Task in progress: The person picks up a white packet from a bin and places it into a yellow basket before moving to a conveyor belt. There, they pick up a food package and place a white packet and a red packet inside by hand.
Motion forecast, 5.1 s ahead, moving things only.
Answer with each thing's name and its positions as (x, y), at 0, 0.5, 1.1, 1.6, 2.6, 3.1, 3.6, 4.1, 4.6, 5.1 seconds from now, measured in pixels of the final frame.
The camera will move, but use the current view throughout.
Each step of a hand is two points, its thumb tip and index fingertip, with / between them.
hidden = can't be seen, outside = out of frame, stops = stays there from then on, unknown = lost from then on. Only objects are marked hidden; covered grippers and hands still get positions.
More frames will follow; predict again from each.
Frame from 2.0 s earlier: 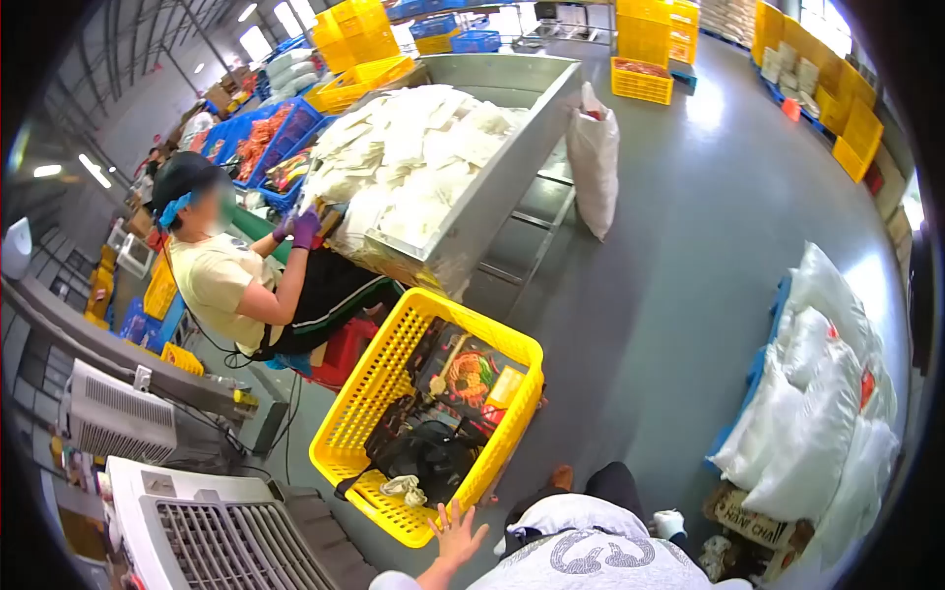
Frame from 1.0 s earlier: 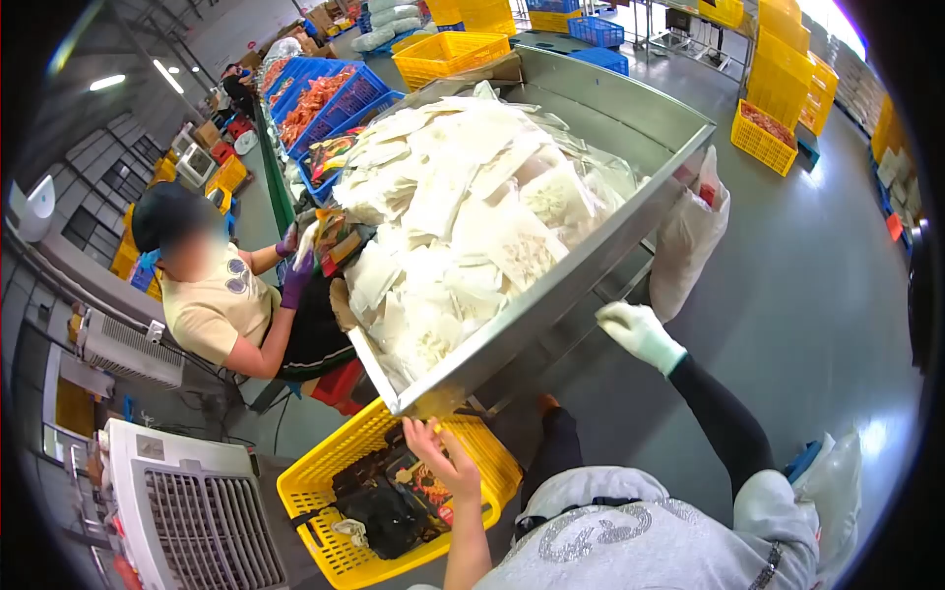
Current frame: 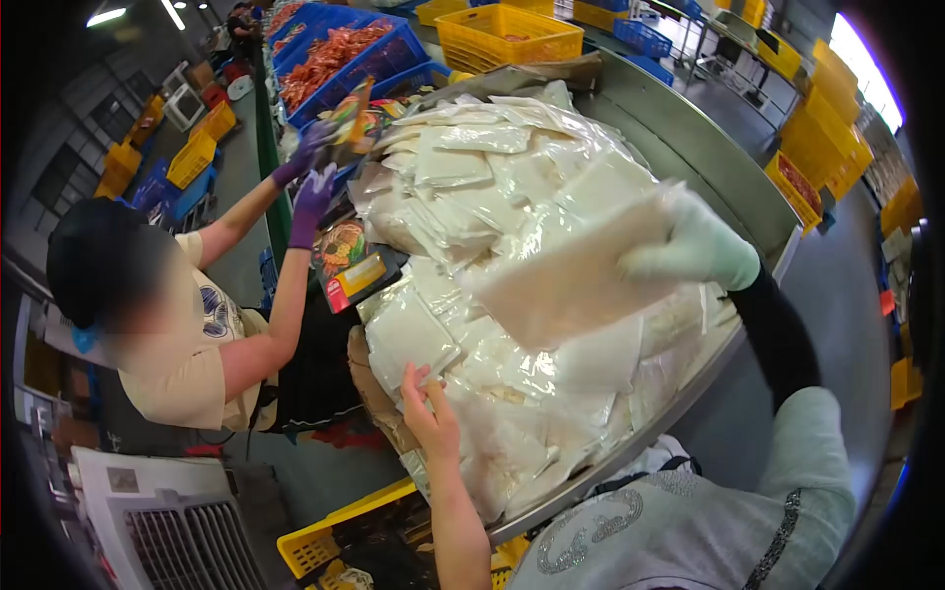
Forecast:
white plastic food packet: (573, 274) (534, 259) (578, 309) (593, 308) (590, 306) (589, 316) stops
white plastic food packet: (594, 358) (594, 358) (594, 358) (594, 358) (594, 358) (602, 433) (589, 418) (545, 393) (547, 389) (576, 379)
left hand: (432, 384)/(412, 364) (435, 380)/(416, 358) (437, 403)/(427, 386) (435, 409)/(427, 388) (532, 416)/(528, 416) (570, 440)/(570, 426) (558, 428)/(550, 399) (470, 385)/(510, 361) (521, 402)/(522, 385) (561, 424)/(547, 393)
right hand: (621, 297)/(600, 276) (581, 250)/(563, 221) (608, 305)/(595, 288) (637, 310)/(614, 296) (642, 300)/(616, 290) (624, 382)/(625, 382) (600, 381)/(584, 366) (579, 431)/(566, 407) (564, 386)/(558, 380) (579, 364)/(556, 340)

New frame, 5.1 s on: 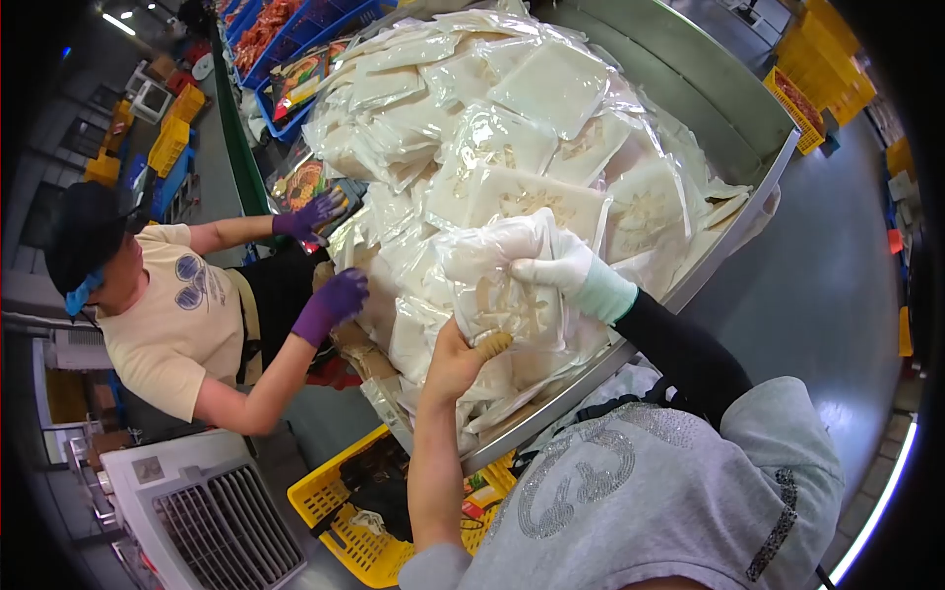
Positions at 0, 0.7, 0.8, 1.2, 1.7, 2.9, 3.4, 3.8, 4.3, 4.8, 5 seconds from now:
white plastic food packet: (502, 283) (511, 271) (511, 273) (522, 244) (525, 239) (480, 337) (505, 338) (482, 295) (485, 297) (480, 300) (487, 305)
left hand: (512, 339)/(498, 304) (513, 329)/(489, 291) (514, 327)/(490, 289) (472, 305)/(470, 305) (465, 311)/(464, 319) (398, 301)/(405, 299) (445, 296)/(441, 289) (464, 299)/(466, 290) (472, 305)/(467, 286) (463, 302)/(459, 284) (468, 310)/(463, 291)
right hand: (514, 266)/(488, 242) (509, 283)/(495, 256) (507, 283)/(495, 251) (524, 248)/(516, 220) (537, 214)/(526, 204) (510, 297)/(504, 298) (479, 335)/(482, 311) (493, 269)/(489, 262) (498, 279)/(486, 264) (530, 195)/(515, 222) (527, 205)/(523, 233)

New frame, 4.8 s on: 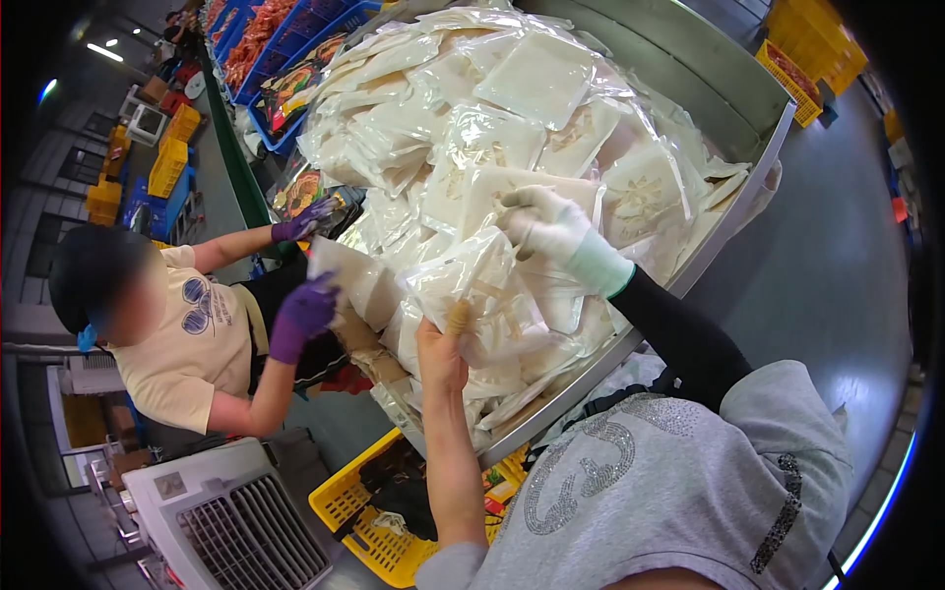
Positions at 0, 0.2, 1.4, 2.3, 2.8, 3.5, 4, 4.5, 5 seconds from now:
white plastic food packet: (524, 204) (525, 210) (477, 280) (549, 247) stops
white plastic food packet: (478, 299) (486, 304) (389, 282) (389, 282) (435, 271) hidden hidden hidden hidden
white plastic food packet: (487, 147) (487, 147) (487, 147) (469, 194) (471, 175) (475, 215) (435, 270) (435, 270) hidden
white plastic food packet: (579, 139) (579, 139) (579, 139) (579, 139) (579, 139) (579, 139) (559, 133) (437, 219) (468, 269)
white plastic food packet: hidden hidden hidden hidden hidden hidden hidden (557, 143) (553, 180)
left hand: (463, 303)/(458, 285) (468, 310)/(463, 291) (421, 294)/(415, 282) (449, 300)/(413, 287) (424, 304)/(404, 291) (381, 299)/(409, 282) (422, 301)/(420, 289) (380, 302)/(390, 295) (436, 306)/(424, 292)
right hand: (520, 191)/(509, 219) (518, 201)/(516, 230) (513, 262)/(517, 248) (501, 180)/(514, 133) (459, 170)/(460, 130) (531, 211)/(506, 147) (573, 81)/(578, 68) (536, 112)/(556, 67) (572, 164)/(575, 141)

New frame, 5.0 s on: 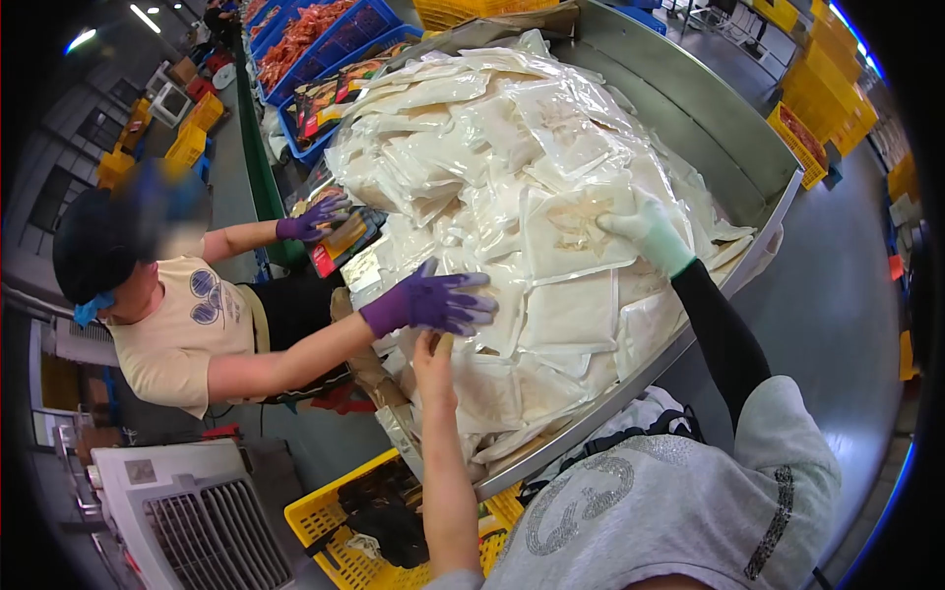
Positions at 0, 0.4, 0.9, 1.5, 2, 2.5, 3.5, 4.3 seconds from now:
white plastic food packet: (570, 310) (570, 310) (567, 328) (473, 266) (434, 284) stops
white plastic food packet: (579, 232) (475, 243) (412, 286) (412, 286) hidden hidden hidden hidden
left hand: (450, 338)/(438, 323) (420, 344)/(391, 331) (475, 340)/(459, 320) (454, 339)/(440, 318) (479, 333)/(472, 317) (489, 332)/(487, 319) (504, 345)/(500, 334) (504, 344)/(499, 332)
right hand: (601, 220)/(604, 198) (529, 211)/(539, 174) (575, 294)/(586, 251) (541, 273)/(546, 229) (556, 265)/(557, 236) stops

